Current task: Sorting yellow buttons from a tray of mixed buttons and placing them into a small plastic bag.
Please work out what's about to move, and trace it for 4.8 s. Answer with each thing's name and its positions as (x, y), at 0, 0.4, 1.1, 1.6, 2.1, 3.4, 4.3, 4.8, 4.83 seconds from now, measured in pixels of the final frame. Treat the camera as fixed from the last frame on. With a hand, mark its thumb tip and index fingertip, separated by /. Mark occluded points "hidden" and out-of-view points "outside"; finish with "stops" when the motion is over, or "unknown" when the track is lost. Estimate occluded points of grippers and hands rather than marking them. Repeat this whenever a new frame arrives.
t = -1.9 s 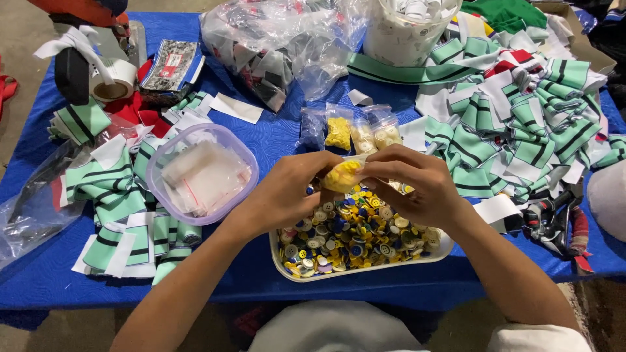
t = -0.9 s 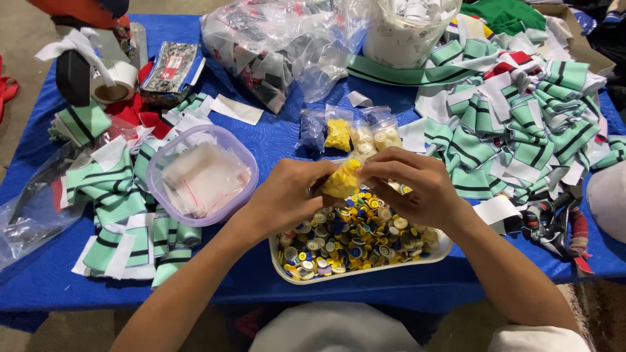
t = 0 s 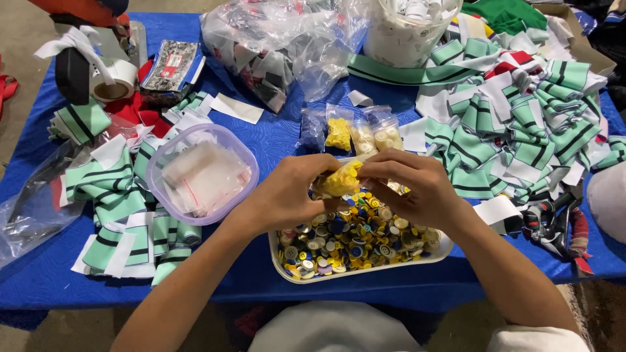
small clear plastic bag of yellow buttons: (340, 180) (340, 178) (338, 187) (338, 184) (331, 162) (330, 152) (328, 163) (331, 171) (331, 171)
left hand: (342, 204)/(346, 179) (341, 198)/(338, 183) (346, 202)/(338, 191) (350, 203)/(348, 184) (340, 183)/(338, 162) (338, 178)/(335, 155) (345, 179)/(337, 163) (343, 186)/(336, 174) (342, 185)/(337, 173)
right hand: (369, 177)/(352, 172) (366, 180)/(350, 176) (363, 187)/(349, 184) (362, 184)/(349, 181) (360, 202)/(347, 187) (366, 182)/(344, 178) (367, 175)/(349, 170) (368, 168)/(353, 166) (368, 169)/(354, 168)

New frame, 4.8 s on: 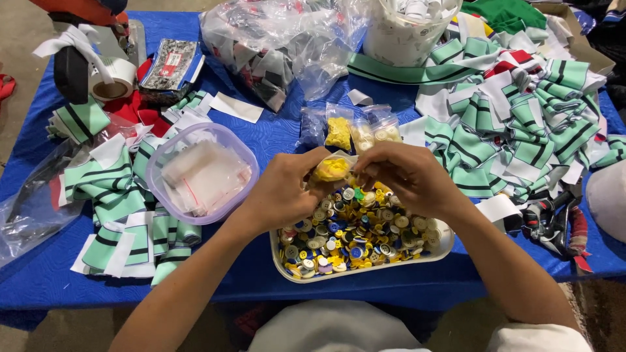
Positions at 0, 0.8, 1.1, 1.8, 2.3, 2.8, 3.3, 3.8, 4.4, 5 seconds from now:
small clear plastic bag of yellow buttons: (332, 170) (339, 184) (340, 184) (337, 184) (336, 184) (336, 184) (334, 176) (329, 172) (330, 166) (329, 161)
left hand: (343, 185)/(337, 172) (353, 204)/(349, 188) (349, 203)/(352, 185) (347, 200)/(350, 183) (348, 201)/(353, 180) (347, 201)/(352, 179) (346, 192)/(348, 171) (346, 198)/(346, 162) (342, 189)/(343, 147) (340, 184)/(335, 155)
right hand: (368, 168)/(354, 167) (367, 179)/(358, 174) (370, 175)/(363, 172) (366, 178)/(354, 178) (365, 182)/(351, 181) (362, 186)/(349, 183) (371, 174)/(360, 158) (357, 218)/(344, 202) (358, 194)/(346, 191) (369, 175)/(346, 169)

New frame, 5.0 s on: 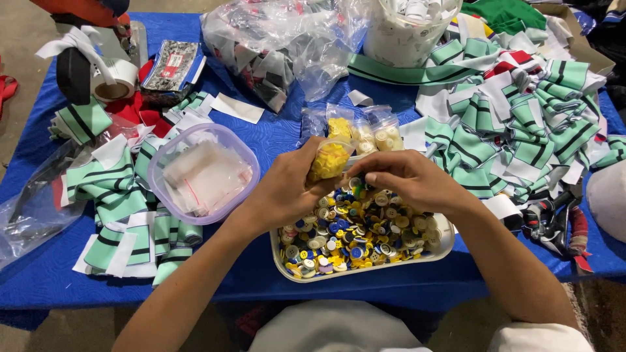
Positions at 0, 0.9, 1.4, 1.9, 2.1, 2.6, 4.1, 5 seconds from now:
small clear plastic bag of yellow buttons: (330, 160) (331, 165) (330, 171) (328, 171) (329, 171) (329, 172) (333, 177) (326, 169)
left hand: (341, 184)/(335, 155) (342, 187)/(346, 151) (345, 189)/(345, 160) (346, 186)/(344, 164) (347, 186)/(345, 164) (347, 187)/(346, 164) (348, 194)/(351, 179) (341, 178)/(340, 161)
right hand: (369, 175)/(347, 169) (365, 191)/(349, 181) (368, 187)/(353, 177) (353, 211)/(343, 203) (352, 213)/(343, 205) (355, 209)/(348, 204) (376, 177)/(370, 171) (356, 201)/(344, 192)

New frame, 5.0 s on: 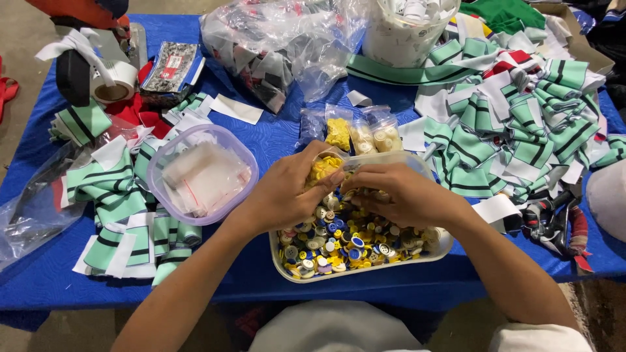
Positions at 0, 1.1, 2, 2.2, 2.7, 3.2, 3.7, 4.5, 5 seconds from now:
small clear plastic bag of yellow buttons: (325, 169) (327, 170) (327, 170) (327, 171) (326, 173) (328, 173) (333, 183) (333, 186) (328, 174)
left hand: (339, 179)/(339, 162) (342, 185)/(341, 165) (342, 183)/(339, 165) (341, 183)/(340, 165) (342, 183)/(341, 166) (341, 186)/(340, 169) (346, 199)/(347, 180) (346, 199)/(351, 183) (347, 190)/(344, 172)
right hand: (354, 201)/(342, 192) (373, 173)/(349, 170) (367, 174)/(345, 169) (367, 187)/(342, 167) (361, 177)/(338, 170) (355, 180)/(341, 183) (368, 178)/(361, 166) (359, 185)/(345, 182) (370, 198)/(357, 197)

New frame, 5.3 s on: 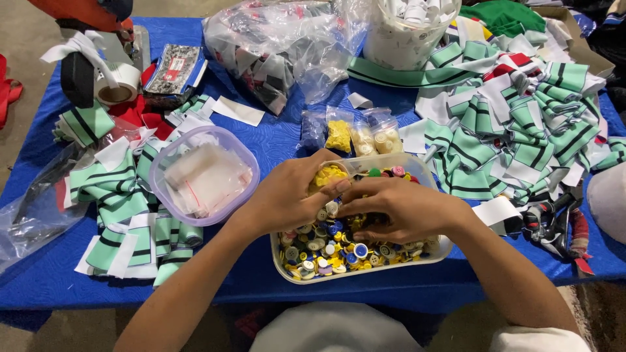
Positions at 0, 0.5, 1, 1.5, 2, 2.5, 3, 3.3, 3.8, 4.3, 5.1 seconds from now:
small clear plastic bag of yellow buttons: (330, 176) (330, 177) (330, 178) (330, 177) (331, 178) (330, 178) (330, 177) (331, 178) (333, 183) (334, 189) (330, 179)
left hand: (344, 186)/(345, 171) (343, 189)/(345, 173) (345, 189)/(345, 174) (345, 190)/(345, 177) (344, 190)/(345, 173) (345, 192)/(344, 175) (347, 190)/(345, 176) (347, 191)/(345, 176) (348, 196)/(347, 179) (348, 205)/(349, 185) (348, 194)/(344, 175)
right hand: (353, 233)/(338, 216) (358, 199)/(346, 197) (362, 179)/(347, 180) (369, 167)/(347, 169) (379, 178)/(349, 170) (378, 177)/(350, 170) (371, 178)/(351, 172) (371, 176)/(357, 175) (365, 180)/(361, 178) (364, 181)/(355, 181) (367, 187)/(354, 182)

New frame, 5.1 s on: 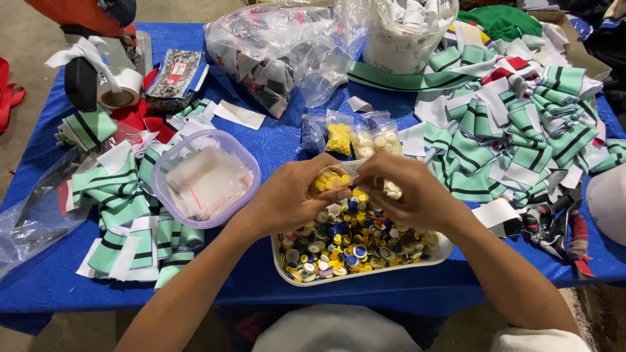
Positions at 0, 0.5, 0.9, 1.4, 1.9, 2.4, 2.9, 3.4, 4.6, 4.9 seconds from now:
left hand: (348, 197)/(344, 177) (350, 203)/(340, 190) (342, 194)/(342, 188) (337, 185)/(343, 188) (350, 200)/(346, 186) (351, 203)/(343, 185) (350, 204)/(343, 184) (351, 204)/(344, 185) (342, 196)/(342, 173) (342, 196)/(343, 172)
right hand: (367, 190)/(355, 185) (356, 231)/(338, 218) (357, 203)/(343, 200) (371, 183)/(348, 184) (367, 185)/(347, 179) (371, 191)/(351, 189) (363, 193)/(350, 192) (364, 195)/(348, 192) (359, 203)/(344, 198) (366, 186)/(348, 183)

